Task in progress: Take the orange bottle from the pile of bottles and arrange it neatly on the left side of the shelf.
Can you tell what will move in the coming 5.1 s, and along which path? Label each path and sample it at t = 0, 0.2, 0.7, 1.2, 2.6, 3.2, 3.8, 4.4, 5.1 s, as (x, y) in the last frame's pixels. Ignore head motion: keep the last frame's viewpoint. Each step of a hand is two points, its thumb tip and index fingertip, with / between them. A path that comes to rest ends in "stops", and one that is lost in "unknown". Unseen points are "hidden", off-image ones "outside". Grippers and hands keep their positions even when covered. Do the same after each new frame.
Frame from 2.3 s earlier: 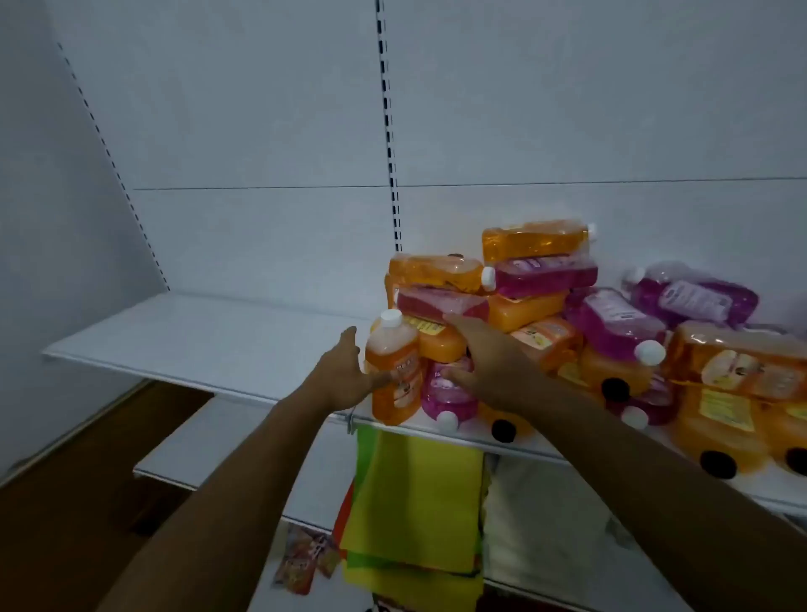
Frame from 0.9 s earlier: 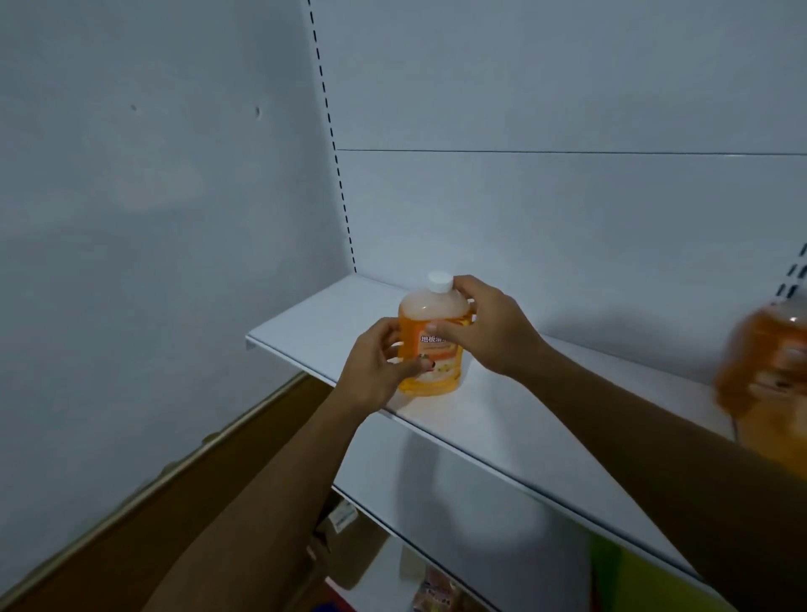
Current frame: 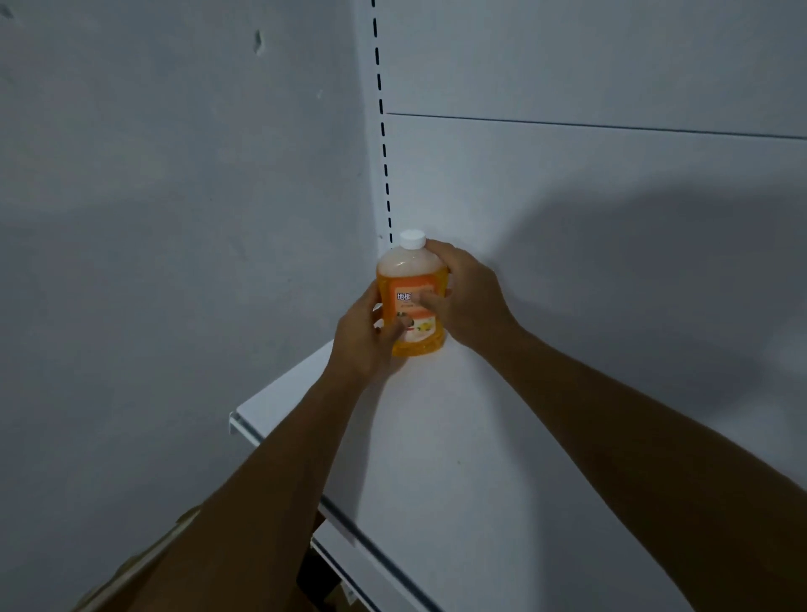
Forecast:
orange bottle with white cap: hidden hidden hidden hidden hidden (448, 412) (362, 335) (358, 319) (358, 319)
left hand: (409, 311)/(395, 282) (415, 322)/(378, 293) (567, 444)/(558, 428) outside unknown
right hand: (411, 294)/(423, 242) (419, 299)/(434, 239) (572, 411)/(589, 339) unknown

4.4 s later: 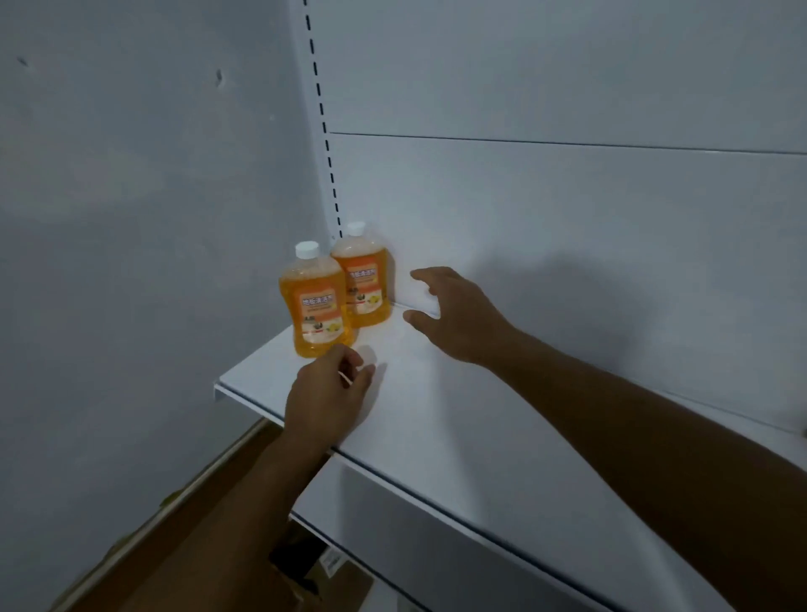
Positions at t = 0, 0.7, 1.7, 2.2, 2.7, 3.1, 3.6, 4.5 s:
orange bottle with white cap: outside outside outside outside (395, 329) (283, 340) (268, 328) hidden
left hand: (372, 363)/(360, 365) outside outside outside (408, 392)/(371, 351) (299, 381)/(277, 355) (281, 378)/(255, 366) outside
right hand: (403, 311)/(412, 270) outside outside outside (396, 327)/(410, 263) (283, 335)/(286, 285) (312, 328)/(310, 282) outside

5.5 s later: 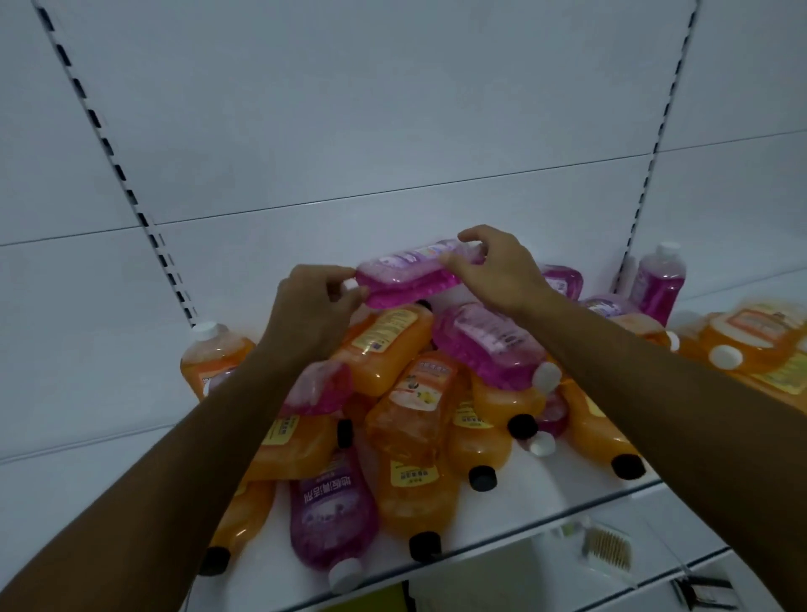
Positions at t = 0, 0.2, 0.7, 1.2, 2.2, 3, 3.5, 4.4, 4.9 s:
pink bottle with white cap: (414, 273) (491, 240) outside outside outside outside stops
pink bottle with white cap: (658, 284) (658, 284) (658, 284) (658, 284) (658, 284) (658, 284) (658, 284) (715, 262) outside
left hand: (365, 283)/(366, 275) (425, 234)/(426, 233) outside outside outside outside (749, 221)/(721, 201) (721, 248)/(695, 239) outside
right hand: (441, 250)/(459, 232) (523, 251)/(537, 195) outside outside outside outside (739, 261)/(721, 242) (793, 256)/(779, 239) outside

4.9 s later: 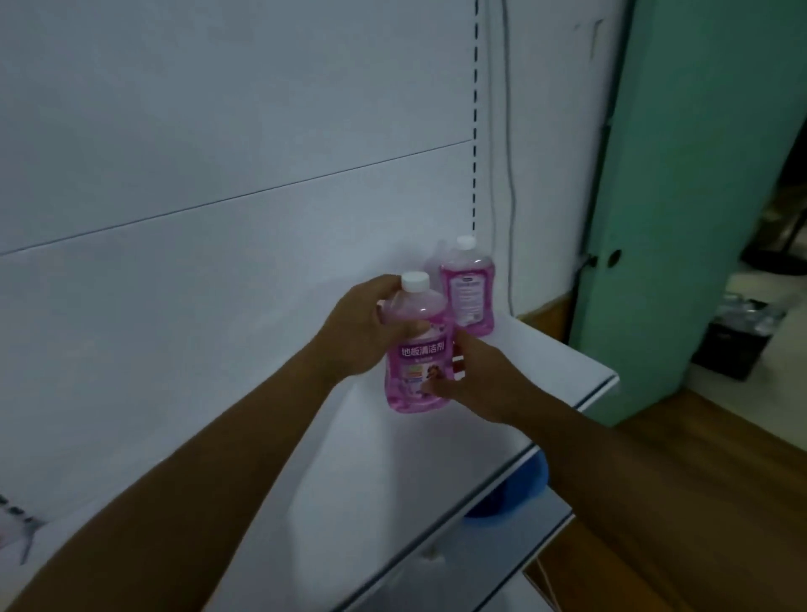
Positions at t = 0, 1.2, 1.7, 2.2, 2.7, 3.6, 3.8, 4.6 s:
pink bottle with white cap: (419, 347) (490, 297) stops
left hand: (426, 323)/(418, 287) (298, 336)/(286, 287) outside outside unknown
right hand: (422, 383)/(428, 341) (319, 376)/(326, 348) outside outside unknown

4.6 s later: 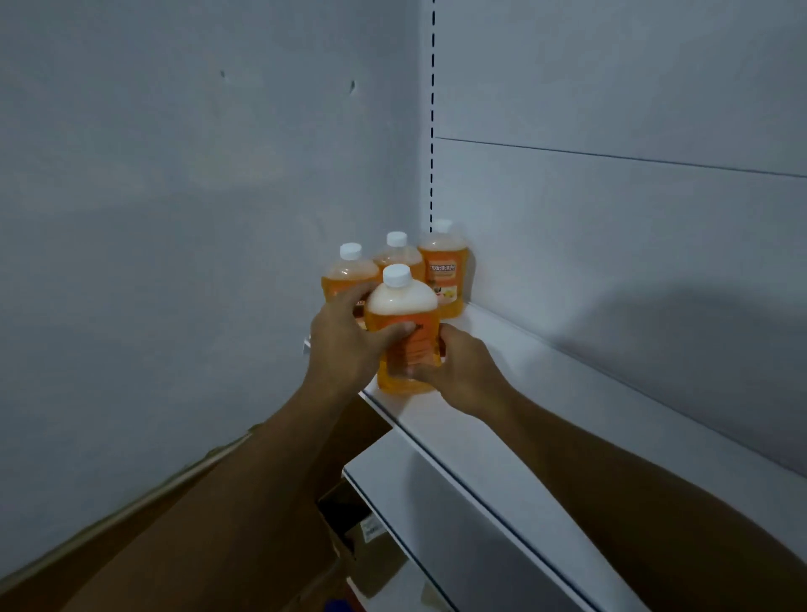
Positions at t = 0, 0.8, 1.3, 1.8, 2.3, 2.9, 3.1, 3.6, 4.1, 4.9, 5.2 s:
orange bottle with white cap: (403, 333) (390, 308) hidden hidden hidden hidden hidden hidden hidden hidden hidden
left hand: (414, 319)/(383, 277) (494, 310)/(478, 285) outside outside outside unknown
right hand: (398, 365)/(414, 332) (484, 357)/(510, 322) outside unknown

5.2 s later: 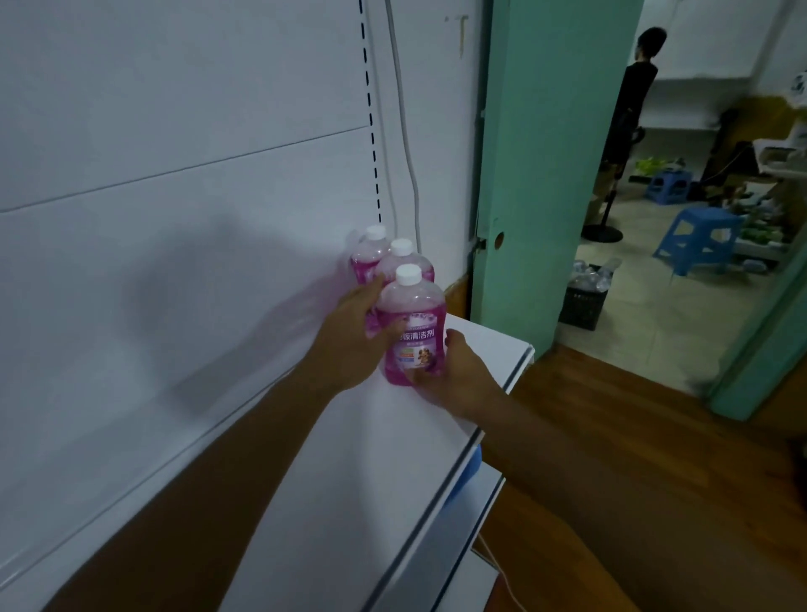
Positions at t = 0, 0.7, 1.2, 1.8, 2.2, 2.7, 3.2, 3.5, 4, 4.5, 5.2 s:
pink bottle with white cap: hidden hidden hidden hidden hidden hidden (277, 527) (461, 363) (498, 313) stops
left hand: (409, 317)/(399, 276) outside unknown
right hand: (406, 375)/(430, 342) outside/(133, 480) unknown

